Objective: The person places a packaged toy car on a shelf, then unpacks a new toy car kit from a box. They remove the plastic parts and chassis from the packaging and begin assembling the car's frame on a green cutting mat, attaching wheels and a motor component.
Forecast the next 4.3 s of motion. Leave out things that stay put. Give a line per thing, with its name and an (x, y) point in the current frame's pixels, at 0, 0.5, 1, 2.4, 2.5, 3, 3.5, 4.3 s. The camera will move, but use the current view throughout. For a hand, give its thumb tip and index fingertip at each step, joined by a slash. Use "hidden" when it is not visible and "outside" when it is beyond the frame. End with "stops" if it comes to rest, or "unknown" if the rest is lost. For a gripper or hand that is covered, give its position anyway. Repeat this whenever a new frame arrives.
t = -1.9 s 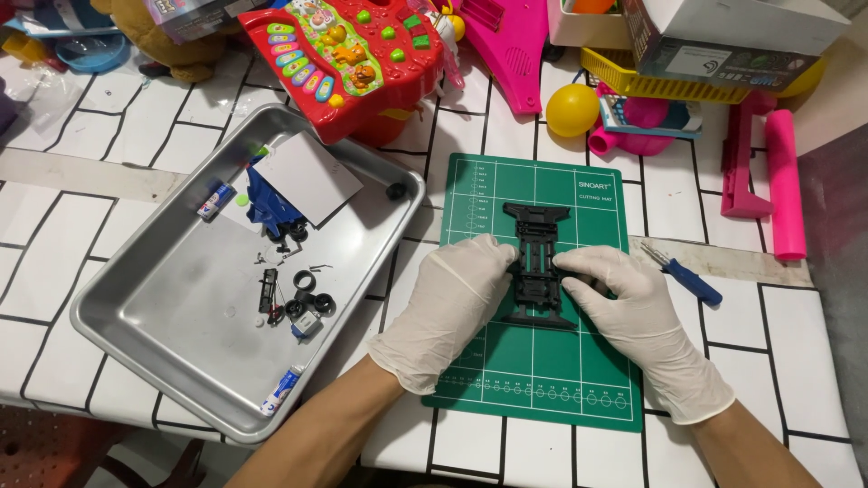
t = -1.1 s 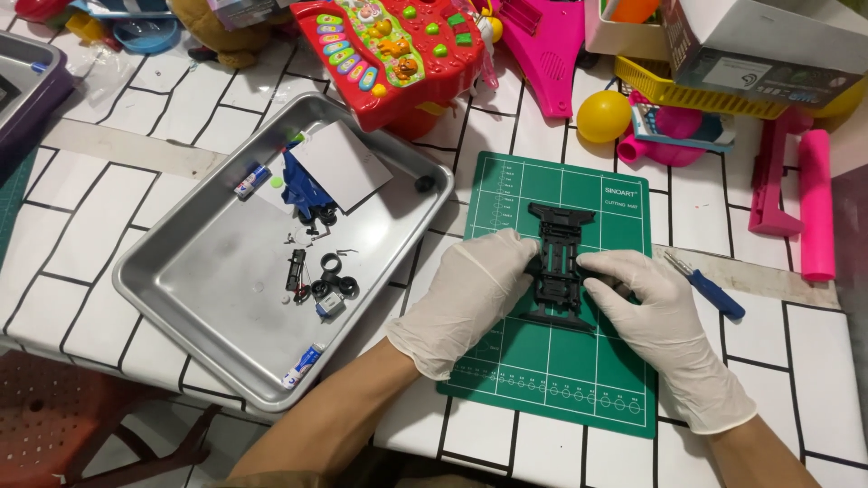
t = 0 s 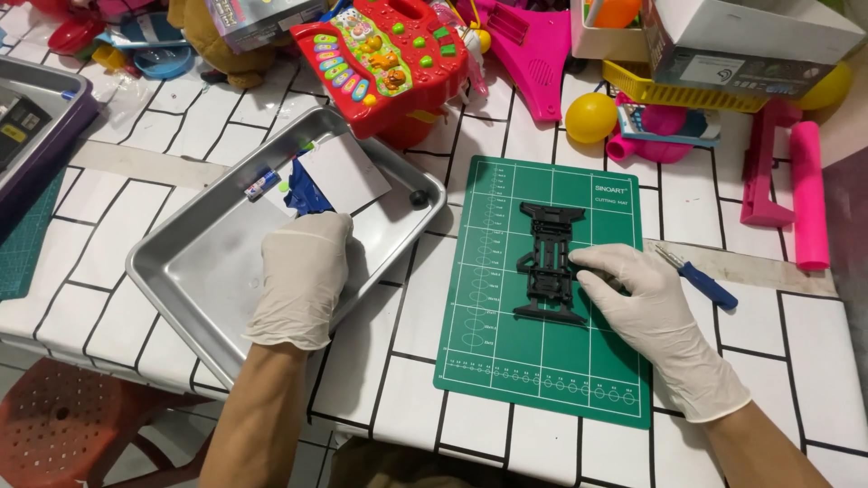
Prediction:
left hand: (332, 257)/(342, 250) (343, 257)/(349, 256) (472, 239)/(484, 223) (539, 232)/(539, 201) (534, 232)/(528, 192) (543, 255)/(538, 203) (543, 255)/(540, 213) (543, 256)/(541, 222)
right hand: (583, 273)/(569, 252) (583, 272)/(569, 251) (587, 270)/(577, 244) (570, 238)/(564, 221) (567, 227)/(558, 214) (557, 225)/(546, 219) (558, 224)/(547, 218) (560, 230)/(547, 225)

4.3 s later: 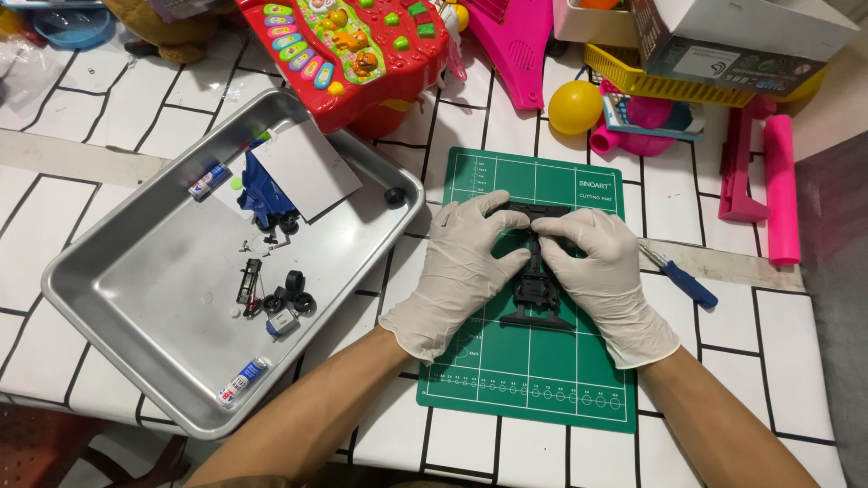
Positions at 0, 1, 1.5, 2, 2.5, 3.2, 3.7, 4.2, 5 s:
left hand: (528, 255)/(526, 219) (527, 253)/(527, 224) (526, 253)/(527, 225) (525, 254)/(526, 227) (527, 253)/(527, 221) (526, 252)/(527, 222) (529, 247)/(526, 218) (388, 243)/(394, 221) (281, 244)/(283, 220)
right hand: (547, 229)/(534, 225) (546, 229)/(538, 217) (545, 229)/(538, 216) (546, 227)/(538, 214) (545, 228)/(538, 215) (547, 229)/(538, 216) (553, 226)/(545, 212) (571, 225)/(559, 214) (570, 225)/(559, 215)

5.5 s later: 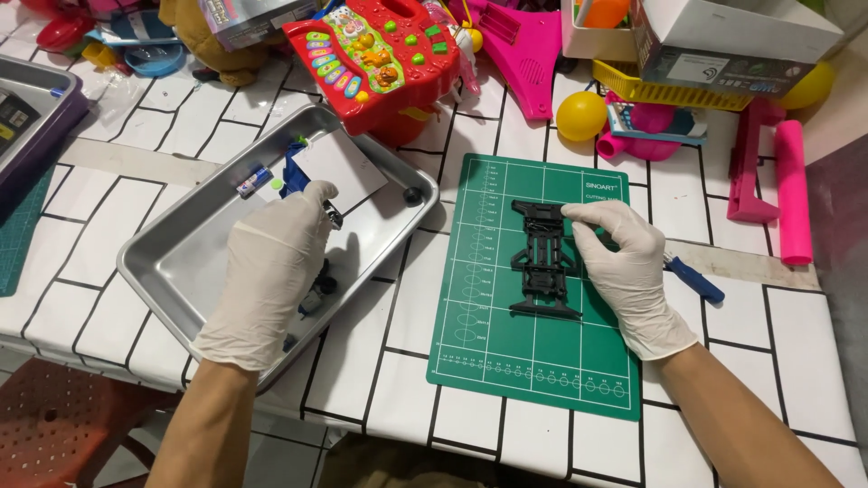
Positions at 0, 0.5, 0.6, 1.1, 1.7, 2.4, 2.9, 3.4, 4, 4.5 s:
small black clip with metal contacts: (332, 214) hidden hidden hidden hidden hidden hidden hidden (540, 281) (540, 281)
left hand: (320, 226)/(334, 193) (506, 255)/(524, 219) (528, 253)/(550, 221) (554, 268)/(570, 232) (542, 314)/(539, 240) (534, 319)/(526, 262) stops
right hand: (575, 219)/(564, 208) (556, 250)/(550, 235) (550, 258)/(546, 238) (552, 261)/(551, 236) (555, 271)/(540, 225) (557, 270)/(540, 221) (552, 268)/(538, 226) (553, 272)/(536, 232) (557, 266)/(540, 225) (563, 264)/(539, 231)

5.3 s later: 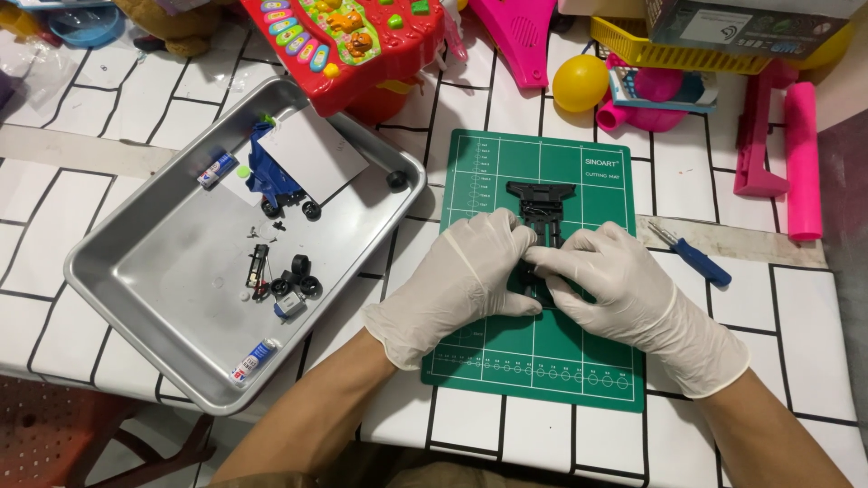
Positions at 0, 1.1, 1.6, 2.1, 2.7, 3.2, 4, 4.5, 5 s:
tiny metal terminal piece: (254, 232) (254, 232) (254, 232) (254, 232) (254, 232) hidden hidden hidden (548, 249)
left hand: (534, 310)/(524, 258) (532, 311)/(524, 260) (532, 311)/(524, 259) (533, 313)/(525, 256) (514, 282)/(498, 243) (246, 229)/(248, 213) (296, 236)/(330, 217) (565, 242)/(572, 186) (562, 265)/(562, 183)
right hand: (553, 269)/(524, 251) (553, 270)/(526, 249) (551, 269)/(525, 247) (560, 261)/(528, 249) (581, 234)/(562, 217) (588, 224)/(574, 206) (594, 222)/(579, 207) (578, 243)/(578, 218) (553, 256)/(552, 233)

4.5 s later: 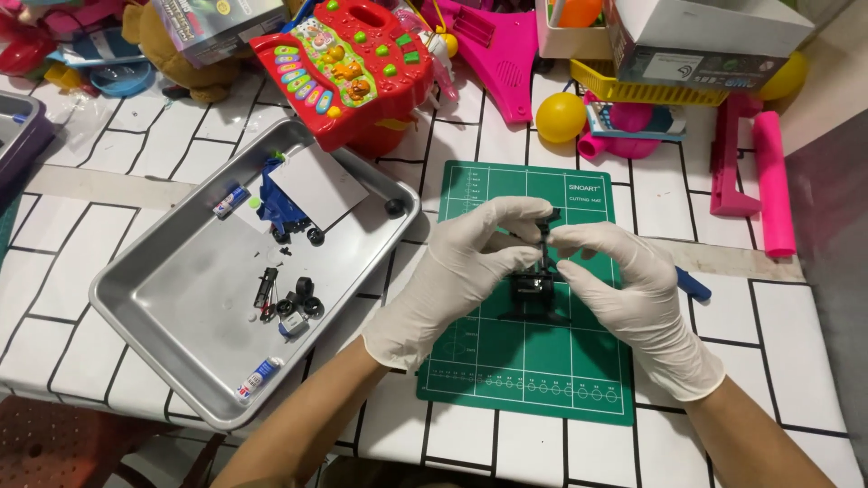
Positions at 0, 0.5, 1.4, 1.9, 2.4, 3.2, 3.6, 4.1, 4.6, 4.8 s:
left hand: (544, 257)/(547, 207) (542, 279)/(539, 204) (542, 275)/(542, 226) (536, 278)/(540, 231) (524, 288)/(520, 211) (513, 328)/(513, 213) (513, 330)/(515, 223) (516, 330)/(516, 218) (516, 331)/(512, 213) (517, 332)/(512, 211)
right hand: (557, 259)/(553, 235) (534, 271)/(529, 249) (537, 268)/(544, 235) (539, 272)/(543, 229) (535, 267)/(531, 217) (534, 275)/(517, 218) (535, 267)/(513, 217) (535, 271)/(512, 213) (531, 278)/(523, 206) (531, 279)/(521, 206)

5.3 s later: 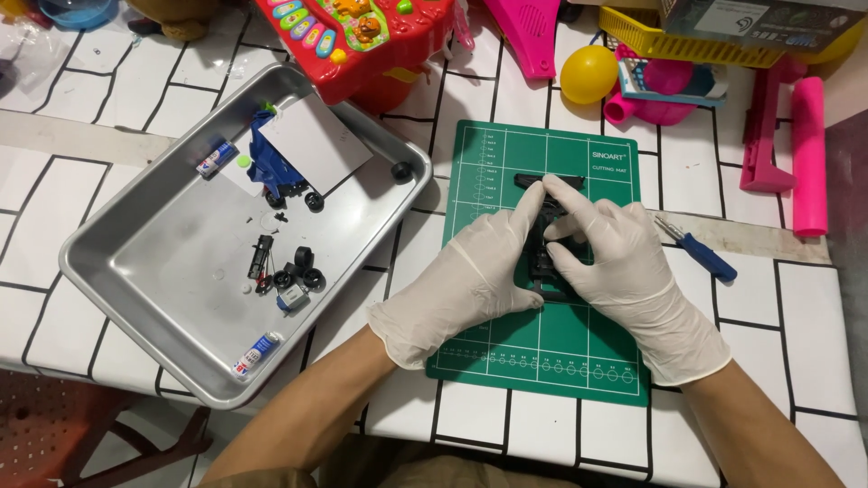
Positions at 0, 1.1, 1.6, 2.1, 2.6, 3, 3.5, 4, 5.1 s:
small silver motor: (292, 297) (292, 297) (292, 297) (292, 297) (292, 297) (292, 297) (292, 297) hidden (567, 292)
left hand: (537, 309)/(540, 179) (535, 309)/(549, 202) (537, 309)/(540, 186) (537, 310)/(539, 184) (538, 309)/(540, 184) (540, 307)/(540, 182) (556, 251)/(555, 174) (307, 301)/(309, 282) (559, 308)/(571, 274)
right hand: (557, 245)/(545, 177) (570, 239)/(545, 183) (590, 230)/(568, 171) (590, 237)/(558, 180) (588, 237)/(557, 183) (602, 219)/(583, 180) (611, 207)/(611, 170) (615, 207)/(638, 150) (601, 261)/(587, 234)

